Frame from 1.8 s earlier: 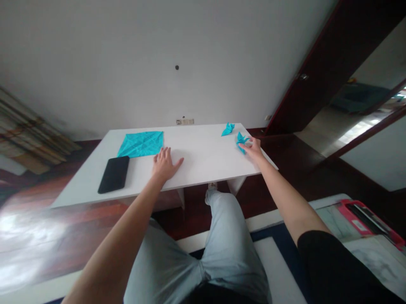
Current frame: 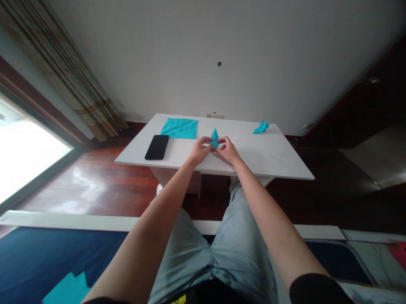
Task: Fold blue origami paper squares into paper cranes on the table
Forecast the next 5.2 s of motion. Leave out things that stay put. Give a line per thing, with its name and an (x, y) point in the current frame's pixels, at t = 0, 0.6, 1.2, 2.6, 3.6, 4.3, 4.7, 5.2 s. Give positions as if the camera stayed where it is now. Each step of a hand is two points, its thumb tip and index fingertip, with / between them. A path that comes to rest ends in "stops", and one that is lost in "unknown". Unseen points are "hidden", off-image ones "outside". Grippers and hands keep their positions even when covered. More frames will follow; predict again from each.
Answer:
right hand: (212, 147)/(218, 142) (216, 142)/(219, 143) (217, 143)/(219, 144) (214, 145)/(221, 139) (220, 141)/(215, 149) (215, 141)/(216, 147) stops

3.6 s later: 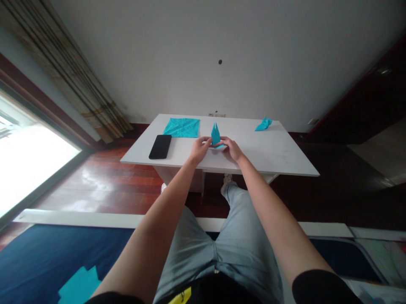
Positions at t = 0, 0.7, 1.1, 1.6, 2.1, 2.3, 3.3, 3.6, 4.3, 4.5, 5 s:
blue origami paper (crane / creased square): (216, 136) (220, 138) (219, 138) (217, 142) (218, 136) (221, 134) (217, 147) (216, 149) (216, 147) stops
left hand: (214, 139)/(213, 141) (219, 144)/(215, 140) (220, 144)/(215, 140) (213, 144)/(211, 142) (206, 132)/(205, 141) (211, 135)/(210, 142) (219, 142)/(217, 144) (218, 141)/(213, 143) (216, 142)/(211, 141) stops

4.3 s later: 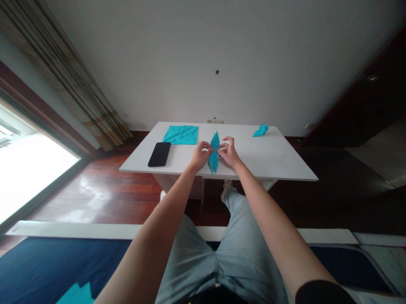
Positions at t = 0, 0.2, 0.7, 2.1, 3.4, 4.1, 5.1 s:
blue origami paper (crane / creased square): (214, 154) (214, 154) (212, 152) (216, 155) (216, 157) (215, 136) (218, 131)
left hand: (214, 149)/(210, 148) (215, 149)/(214, 146) (213, 152)/(213, 145) (216, 149)/(212, 150) (213, 151)/(209, 153) (215, 126)/(211, 130) unknown
right hand: (216, 150)/(222, 143) (216, 150)/(216, 147) (212, 156)/(215, 147) (217, 152)/(219, 151) (214, 152)/(216, 149) (215, 133)/(215, 132) (219, 129)/(223, 131)

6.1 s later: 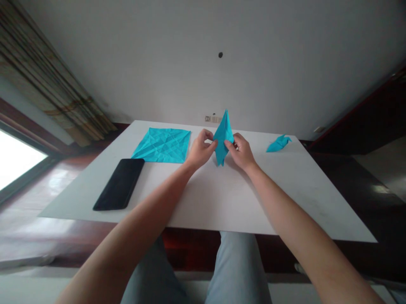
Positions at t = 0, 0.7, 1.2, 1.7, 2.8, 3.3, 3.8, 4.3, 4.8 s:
blue origami paper (crane / creased square): (223, 138) (221, 138) (217, 140) (216, 144) (216, 140) (212, 138) (211, 137) (217, 130) (224, 130)
left hand: (219, 141)/(211, 139) (221, 139)/(218, 132) (217, 131)/(214, 137) (215, 128)/(221, 141) (214, 128)/(210, 132) (208, 125)/(205, 130) (207, 128)/(203, 132) (206, 127)/(203, 131) (227, 135)/(222, 140)
right hand: (223, 141)/(228, 148) (224, 142)/(227, 145) (222, 141)/(222, 138) (222, 140)/(220, 142) (224, 141)/(222, 136) (212, 156)/(220, 132) (215, 148)/(220, 140) (227, 138)/(228, 139) (226, 141)/(230, 140)

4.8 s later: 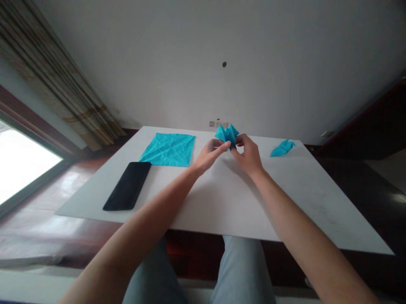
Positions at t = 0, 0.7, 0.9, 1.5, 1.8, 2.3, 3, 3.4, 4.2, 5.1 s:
blue origami paper (crane / creased square): (227, 135) (219, 135) (219, 135) (226, 133) (224, 134) (227, 133) (234, 137) (236, 136) (234, 138) (230, 149)
left hand: (229, 140)/(226, 145) (224, 139)/(221, 138) (225, 142)/(223, 140) (225, 139)/(223, 142) (226, 142)/(223, 142) (227, 142)/(222, 141) (226, 141)/(221, 142) (224, 141)/(221, 138) (219, 139)/(219, 140) (213, 136)/(207, 141)
right hand: (230, 145)/(233, 144) (228, 143)/(230, 143) (226, 144)/(229, 142) (223, 148)/(230, 138) (225, 145)/(241, 124) (227, 145)/(235, 134) (235, 140)/(241, 137) (240, 136)/(247, 133) (234, 142)/(243, 133) (244, 133)/(245, 139)

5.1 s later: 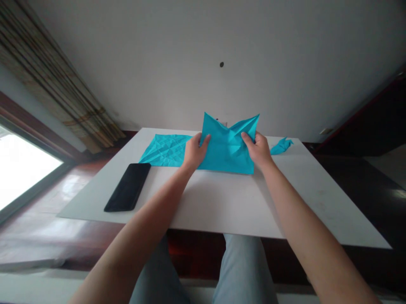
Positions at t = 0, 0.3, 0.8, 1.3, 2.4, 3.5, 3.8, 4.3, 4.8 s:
blue origami paper (crane / creased square): (228, 149) (226, 144) (229, 161) (229, 163) (252, 143) (189, 158) (192, 159) (184, 148) (183, 151)
creased blue paper square: (168, 149) (168, 149) (168, 149) (168, 149) (168, 149) (168, 149) (161, 166) (161, 152) (162, 151)
left hand: (211, 136)/(206, 141) (204, 130)/(200, 144) (235, 166)/(230, 151) (237, 173)/(224, 150) (217, 192)/(207, 169) (199, 182)/(197, 174) (194, 180)/(193, 175) (178, 165)/(180, 161) (224, 157)/(217, 141)
right hand: (242, 132)/(243, 138) (246, 129)/(252, 142) (235, 147)/(239, 151) (243, 148)/(245, 153) (266, 153)/(266, 144) (201, 161)/(202, 151) (208, 151)/(210, 140) (283, 146)/(294, 140) unknown

